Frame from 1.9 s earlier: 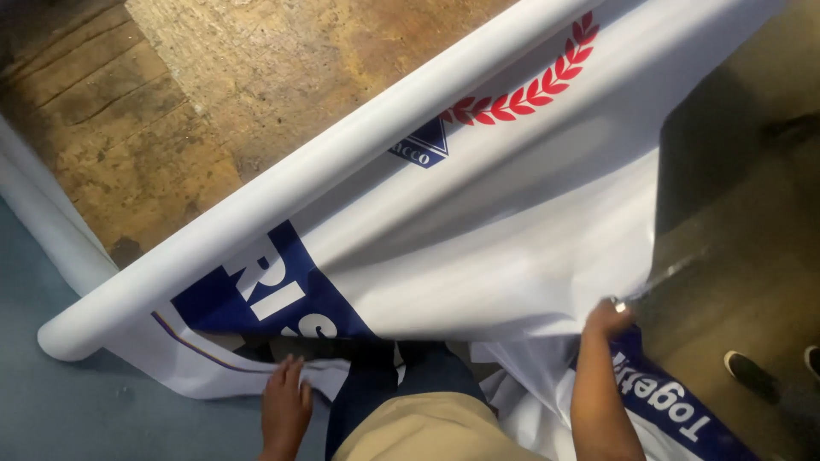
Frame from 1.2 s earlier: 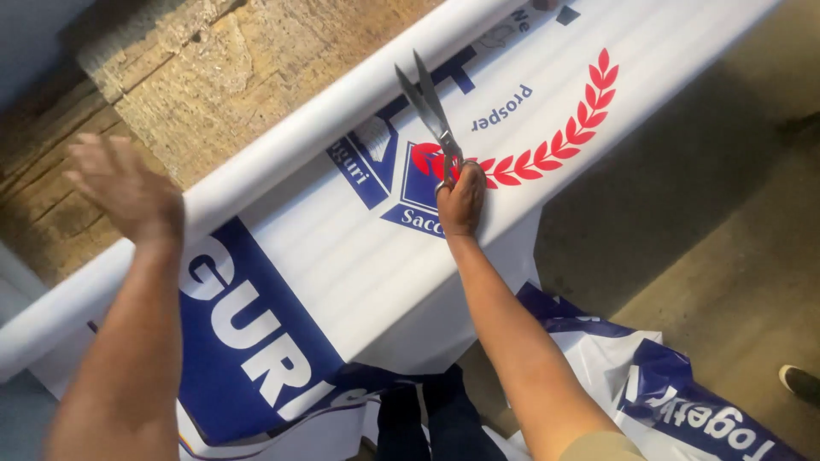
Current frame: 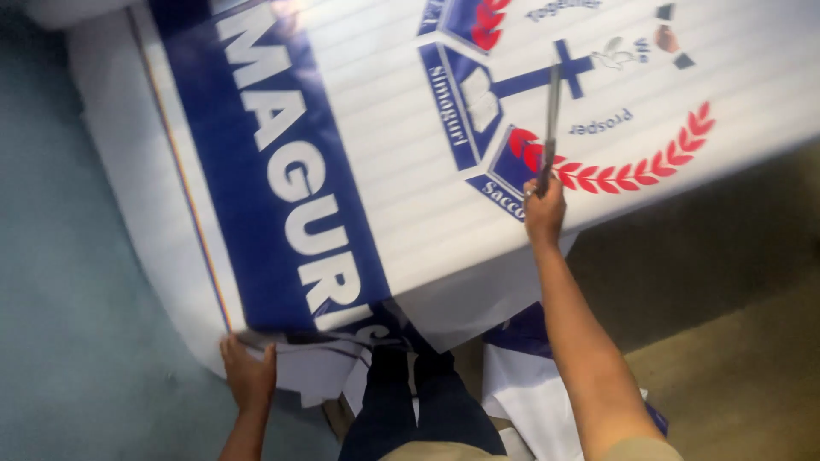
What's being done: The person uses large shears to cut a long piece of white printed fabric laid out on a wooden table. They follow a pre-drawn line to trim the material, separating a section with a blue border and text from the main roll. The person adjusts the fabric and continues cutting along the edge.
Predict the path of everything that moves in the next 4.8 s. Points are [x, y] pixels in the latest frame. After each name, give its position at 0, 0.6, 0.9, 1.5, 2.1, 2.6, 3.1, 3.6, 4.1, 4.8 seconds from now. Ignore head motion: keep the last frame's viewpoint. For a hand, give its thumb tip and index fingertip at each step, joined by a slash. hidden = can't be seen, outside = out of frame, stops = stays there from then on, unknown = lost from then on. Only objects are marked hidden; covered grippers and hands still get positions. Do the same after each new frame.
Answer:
large metal shears: [550, 138] [366, 347] [304, 359] [250, 308] [253, 302] [255, 303] [245, 279] [251, 272] [247, 249] [218, 196]
roll of white and blue printed banner fabric: [423, 147] [374, 212] [349, 238] [337, 240] [319, 225] [321, 218] [316, 210] [318, 200] [325, 182] [332, 163]
left hand: [271, 344]/[231, 331] [268, 335]/[220, 313] [246, 335]/[233, 313] [237, 339]/[235, 316] [235, 340]/[231, 315] [232, 336]/[230, 315] [227, 338]/[225, 318] [230, 338]/[227, 319] [235, 341]/[231, 320] [236, 342]/[232, 322]
right hand: [529, 188]/[535, 185] [365, 386]/[375, 387] [305, 394]/[316, 400] [237, 337]/[255, 346] [238, 335]/[258, 348] [238, 337]/[257, 350] [229, 315]/[249, 327] [237, 305]/[258, 317] [235, 279]/[254, 293] [207, 227]/[230, 243]

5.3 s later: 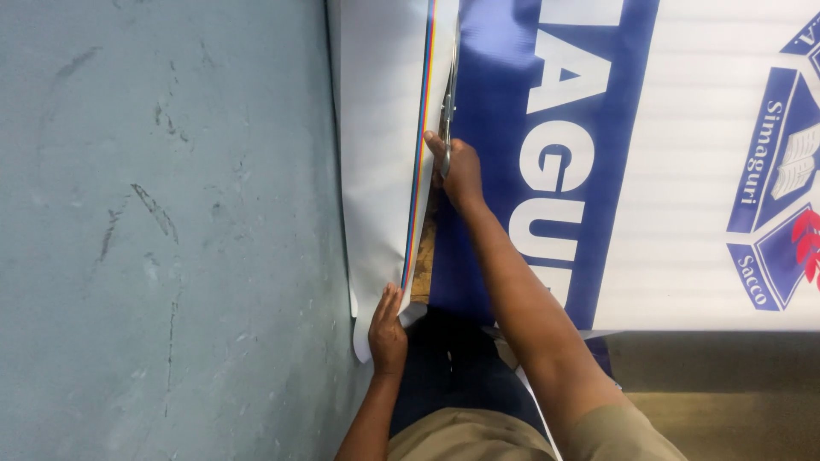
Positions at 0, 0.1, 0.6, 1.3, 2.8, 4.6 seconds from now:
large metal shears: [448, 109] [451, 98] [454, 43] outside [532, 421] outside
roll of white and blue printed banner fabric: [602, 166] [603, 166] [612, 154] [624, 126] [667, 166] outside
left hand: [396, 308]/[401, 288] [394, 309]/[400, 289] [391, 311]/[399, 289] [395, 311]/[399, 289] [405, 292]/[389, 271] unknown
right hand: [426, 132]/[436, 161] [425, 122]/[441, 153] [427, 71]/[446, 108] [434, 2]/[455, 40] outside outside

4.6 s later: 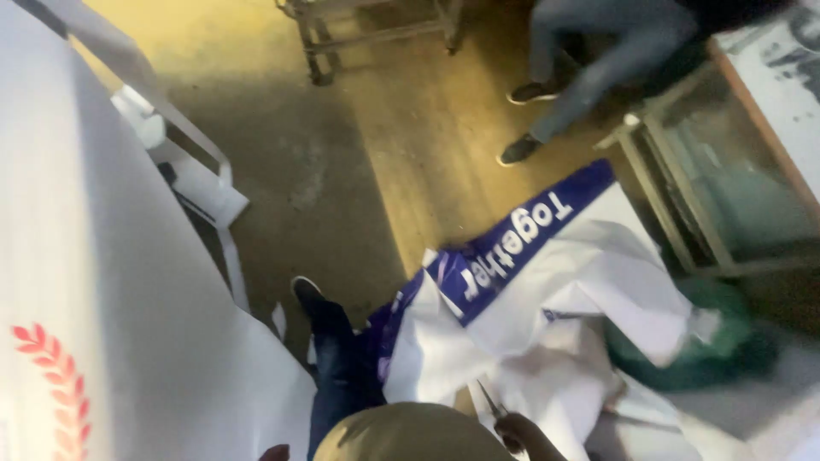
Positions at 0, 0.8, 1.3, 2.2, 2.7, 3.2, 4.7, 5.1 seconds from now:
large metal shears: [497, 414] [356, 140] [319, 26] outside outside outside outside outside
roll of white and blue printed banner fabric: [96, 295] [96, 295] [96, 295] outside outside outside outside outside
white fabric offcut with colored stripe: hidden [79, 7] [82, 10] outside [94, 17] [95, 25] [109, 35] [116, 44]
right hand: [493, 428]/[495, 435] [363, 162]/[365, 165] [328, 36]/[332, 44] outside/[99, 5] [45, 5]/[59, 15] [31, 3]/[41, 8] [29, 5]/[36, 9] outside/[26, 2]

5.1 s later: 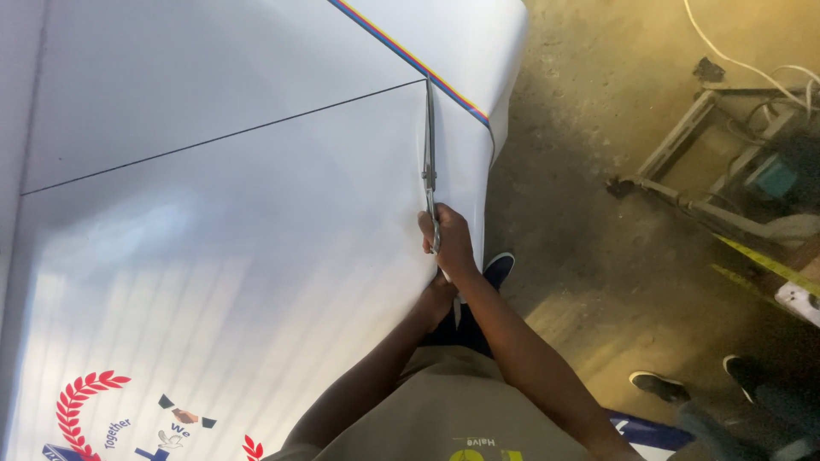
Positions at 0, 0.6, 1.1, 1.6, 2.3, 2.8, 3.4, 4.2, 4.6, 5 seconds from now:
large metal shears: [430, 169] [432, 23] outside [633, 225] outside outside outside [482, 24] stops
roll of white and blue printed banner fabric: [224, 243] [225, 235] [236, 250] [236, 250] [236, 250] [236, 250] [236, 250] [389, 112] [393, 112] [387, 115]
white fabric offcut with colored stripe: [466, 175] [472, 177] [491, 244] [465, 222] [487, 263] stops
left hand: [458, 273]/[465, 260] [462, 274]/[458, 256] [470, 265]/[479, 248] [452, 264]/[444, 251] [529, 311]/[532, 311] [513, 109]/[521, 106] [469, 56]/[466, 58] [443, 55]/[455, 53] stops
right hand: [420, 214]/[423, 230] [417, 75]/[421, 91] outside [637, 235]/[641, 220] outside outside outside [560, 16]/[570, 9] [548, 22]/[565, 14] [545, 25]/[574, 8]

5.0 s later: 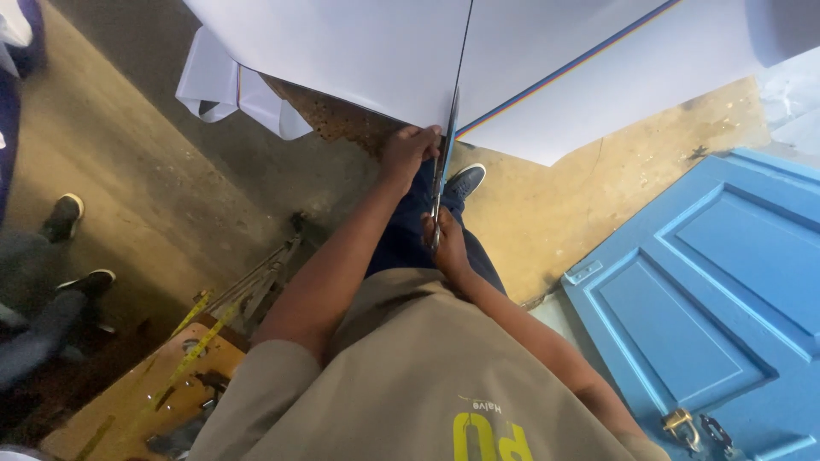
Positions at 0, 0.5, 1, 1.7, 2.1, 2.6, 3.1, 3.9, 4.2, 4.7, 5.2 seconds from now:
large metal shears: [445, 166] [444, 165] [451, 133] [457, 104] [458, 99] [465, 68] [472, 32] outside outside outside outside
roll of white and blue printed banner fabric: [416, 58] [415, 50] [410, 42] [409, 39] [409, 32] [407, 19] [407, 3] outside outside outside outside
left hand: [440, 128]/[437, 142] [432, 123]/[434, 140] [433, 125]/[429, 145] [429, 128]/[426, 146] [430, 128]/[430, 147] [427, 126]/[431, 147] [433, 126]/[432, 148] [434, 120]/[425, 151] [435, 115]/[424, 150] [429, 128]/[420, 156] [430, 124]/[414, 153]
right hand: [425, 211]/[427, 229] [425, 211]/[431, 226] [427, 175]/[436, 192] [424, 143]/[433, 158] [421, 140]/[434, 163] [435, 111]/[448, 138] [439, 72]/[449, 100] outside/[464, 4] outside outside outside

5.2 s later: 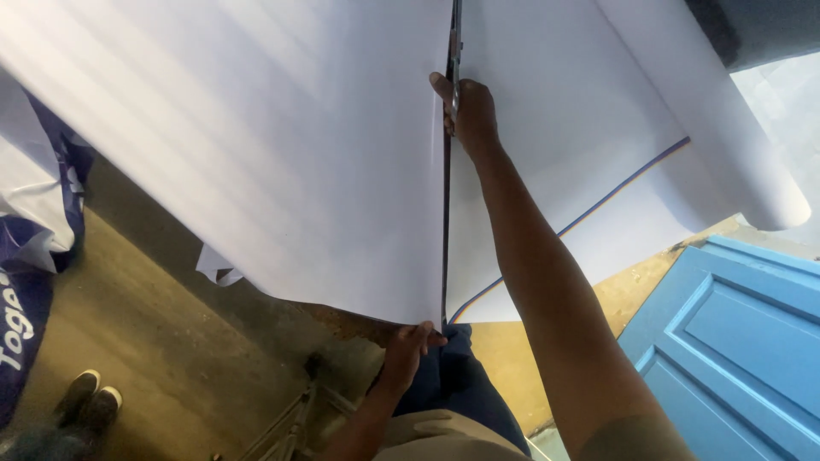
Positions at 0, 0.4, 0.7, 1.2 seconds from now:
large metal shears: [457, 46] [457, 1] outside outside
roll of white and blue printed banner fabric: [378, 147] [372, 134] [373, 131] [366, 123]
right hand: [430, 74]/[448, 105] [429, 29]/[453, 59] [429, 4]/[449, 36] outside/[446, 5]

